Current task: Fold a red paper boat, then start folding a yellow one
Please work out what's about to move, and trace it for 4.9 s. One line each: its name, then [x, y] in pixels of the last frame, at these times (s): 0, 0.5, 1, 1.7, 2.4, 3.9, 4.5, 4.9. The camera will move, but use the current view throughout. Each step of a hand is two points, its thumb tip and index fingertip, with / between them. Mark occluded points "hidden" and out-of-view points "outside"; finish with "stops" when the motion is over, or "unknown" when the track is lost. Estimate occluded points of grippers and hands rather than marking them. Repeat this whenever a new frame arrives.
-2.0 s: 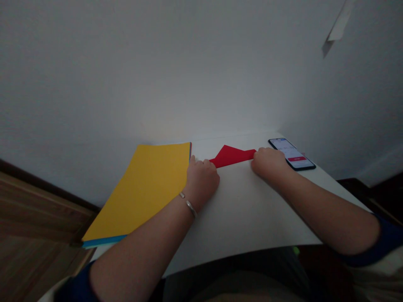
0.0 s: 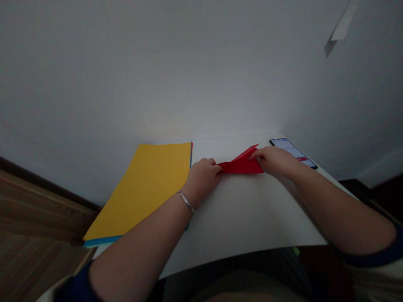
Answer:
folded red paper: [242, 164] [246, 157] [250, 154] [252, 153] [251, 154] [248, 154] [243, 161] [243, 159]
left hand: [222, 173]/[222, 172] [229, 175]/[225, 173] [225, 170]/[224, 170] [226, 171]/[225, 172] [225, 175]/[225, 177] [228, 177]/[227, 176] [227, 178]/[234, 170] [228, 178]/[232, 171]
right hand: [258, 160]/[249, 160] [232, 178]/[231, 172] [234, 172]/[237, 171] [235, 170]/[237, 171] [239, 174]/[233, 178] [239, 177]/[233, 178] [249, 160]/[247, 159] [252, 157]/[247, 142]

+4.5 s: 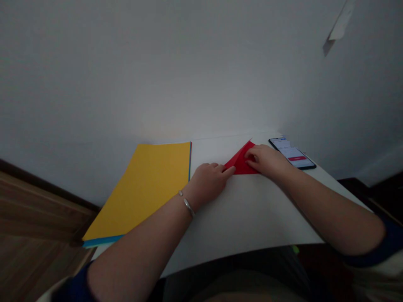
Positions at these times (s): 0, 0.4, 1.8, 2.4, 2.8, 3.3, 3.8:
folded red paper: [241, 161] [241, 160] [238, 161] [235, 165] [235, 166] [235, 167] [238, 162]
left hand: [225, 178]/[232, 171] [226, 178]/[230, 172] [231, 180]/[227, 173] [230, 180]/[230, 166] [224, 172]/[221, 169] [222, 172]/[220, 167] [221, 162]/[221, 162]
right hand: [247, 161]/[246, 160] [250, 158]/[245, 143] [248, 159]/[238, 151] [240, 169]/[232, 165] [242, 165]/[241, 163] [241, 167]/[234, 156] [246, 154]/[245, 154]

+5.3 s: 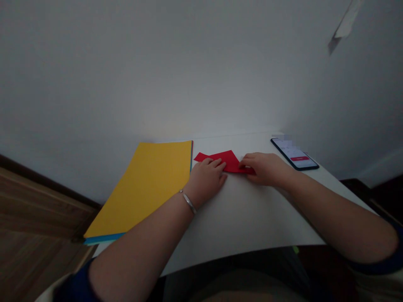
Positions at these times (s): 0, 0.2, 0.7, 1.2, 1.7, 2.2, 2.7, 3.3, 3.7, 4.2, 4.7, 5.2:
folded red paper: [225, 161] [226, 163] [229, 161] [233, 161] [236, 161] [238, 160] [238, 160] [238, 161] [238, 161] [238, 160] [240, 157] [241, 157]
left hand: [227, 174]/[226, 164] [225, 173]/[224, 163] [229, 175]/[228, 175] [239, 189]/[234, 171] [229, 185]/[235, 173] [231, 185]/[237, 173] [234, 181]/[224, 178] [230, 177]/[223, 176] [227, 176]/[219, 175] [223, 175]/[215, 176] [220, 175]/[214, 174] [220, 173]/[217, 172]
right hand: [246, 173]/[241, 170] [244, 175]/[239, 172] [236, 181]/[235, 178] [240, 183]/[231, 175] [237, 181]/[233, 177] [238, 177]/[232, 176] [237, 171]/[235, 173] [234, 178]/[233, 175] [232, 176]/[232, 176] [232, 176]/[233, 175] [232, 178]/[225, 178] [232, 179]/[223, 177]

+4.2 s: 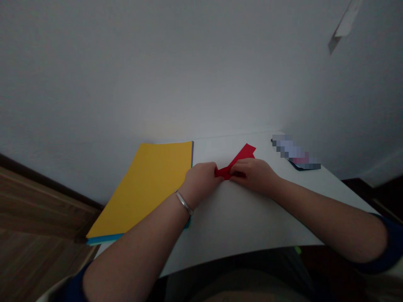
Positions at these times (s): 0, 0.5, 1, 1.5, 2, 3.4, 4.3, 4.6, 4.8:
folded red paper: [237, 161] [239, 158] [240, 158] [240, 157] [240, 158] [237, 166] [235, 165] [235, 159] [234, 153]
left hand: [222, 176]/[214, 177] [219, 175]/[213, 175] [219, 174]/[216, 172] [220, 174]/[216, 173] [218, 175]/[218, 173] [222, 174]/[227, 169] [230, 181]/[232, 166] [228, 178]/[232, 158] [222, 166]/[228, 154]
right hand: [231, 177]/[232, 176] [231, 179]/[224, 179] [231, 179]/[222, 178] [234, 179]/[224, 180] [235, 180]/[228, 182] [241, 164]/[247, 157] [238, 160]/[238, 146] [239, 161]/[239, 142] [238, 159]/[237, 146]

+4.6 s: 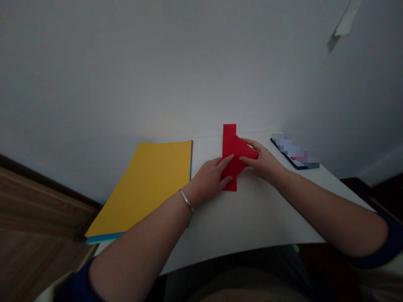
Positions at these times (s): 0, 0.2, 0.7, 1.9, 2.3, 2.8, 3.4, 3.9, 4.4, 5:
folded red paper: [236, 157] [234, 151] [233, 158] [210, 162] [209, 161] [212, 160] stops
left hand: [229, 176]/[233, 156] [222, 165]/[228, 152] [213, 162]/[223, 151] [223, 178]/[233, 163] [223, 176]/[235, 167] [225, 176]/[232, 173] [224, 178]/[233, 173] [225, 179]/[237, 174] [224, 178]/[232, 178] [225, 178]/[235, 174]
right hand: [239, 159]/[239, 141] [239, 157]/[237, 145] [240, 152]/[240, 151] [243, 166]/[236, 162] [241, 169]/[237, 169] [239, 169]/[242, 171] [238, 169]/[243, 169] [238, 168]/[244, 169] [243, 168]/[247, 169] [236, 170]/[244, 169]

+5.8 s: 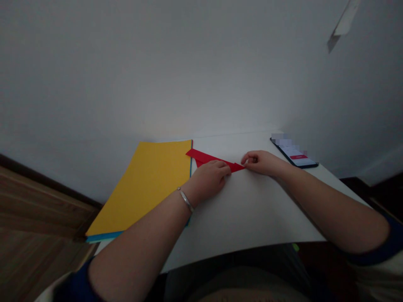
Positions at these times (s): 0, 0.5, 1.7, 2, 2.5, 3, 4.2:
folded red paper: [212, 159] [215, 160] [240, 165] [231, 156] [232, 168] [234, 167] [221, 158]
left hand: [224, 177]/[231, 176] [226, 178]/[237, 174] [223, 173]/[228, 164] [220, 166]/[220, 156] [224, 168]/[225, 167] [231, 179]/[239, 171] [229, 176]/[227, 163]
right hand: [246, 166]/[243, 166] [238, 170]/[241, 168] [250, 150]/[249, 147] [250, 146]/[247, 148] [242, 162]/[239, 159] [238, 168]/[231, 161] [245, 171]/[231, 168]

